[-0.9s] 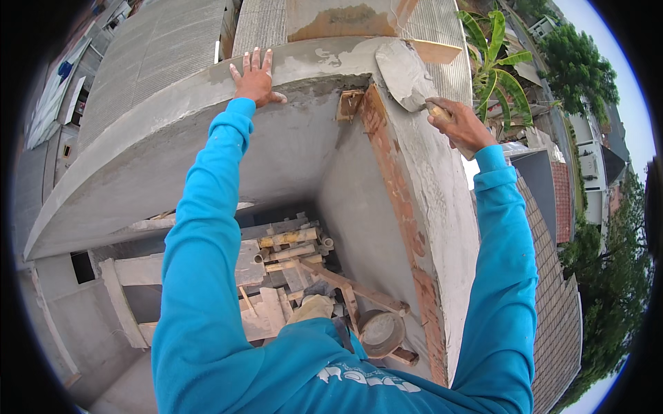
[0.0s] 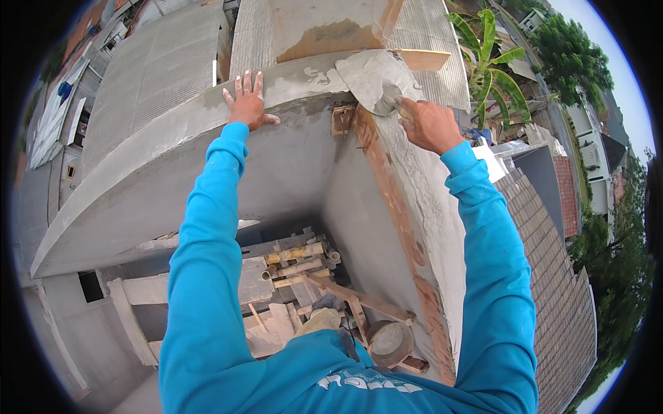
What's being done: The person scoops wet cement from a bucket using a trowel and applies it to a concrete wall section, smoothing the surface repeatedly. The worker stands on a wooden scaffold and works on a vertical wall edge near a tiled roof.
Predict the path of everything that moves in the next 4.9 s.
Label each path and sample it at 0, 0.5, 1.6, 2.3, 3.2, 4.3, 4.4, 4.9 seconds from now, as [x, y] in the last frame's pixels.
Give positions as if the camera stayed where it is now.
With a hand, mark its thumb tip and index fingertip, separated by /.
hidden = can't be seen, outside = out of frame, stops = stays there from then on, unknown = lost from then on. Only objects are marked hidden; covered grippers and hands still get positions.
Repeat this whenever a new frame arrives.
steel trowel with wooden handle: [381, 93] [415, 82] [415, 127] [421, 110] [435, 149] [446, 229] [428, 247] [445, 263]
right hand: [406, 122]/[402, 101] [436, 99]/[434, 84] [448, 147]/[439, 130] [454, 146]/[448, 123] [469, 175]/[460, 158] [455, 281]/[460, 253] [442, 295]/[445, 267] [438, 309]/[453, 280]

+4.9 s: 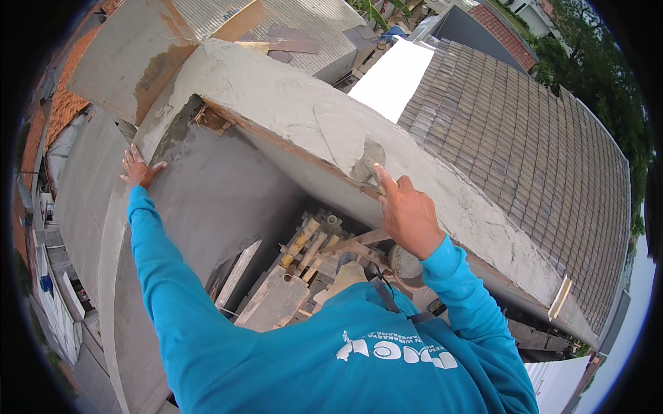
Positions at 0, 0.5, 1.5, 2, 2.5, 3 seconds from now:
steel trowel with wooden handle: [360, 158] [478, 240] [459, 224] [454, 220] [521, 276] [509, 269]
right hand: [391, 205]/[382, 169] [470, 282]/[484, 256] [454, 263]/[462, 245] [446, 268]/[460, 242] [509, 304]/[521, 291] [505, 295]/[507, 281]

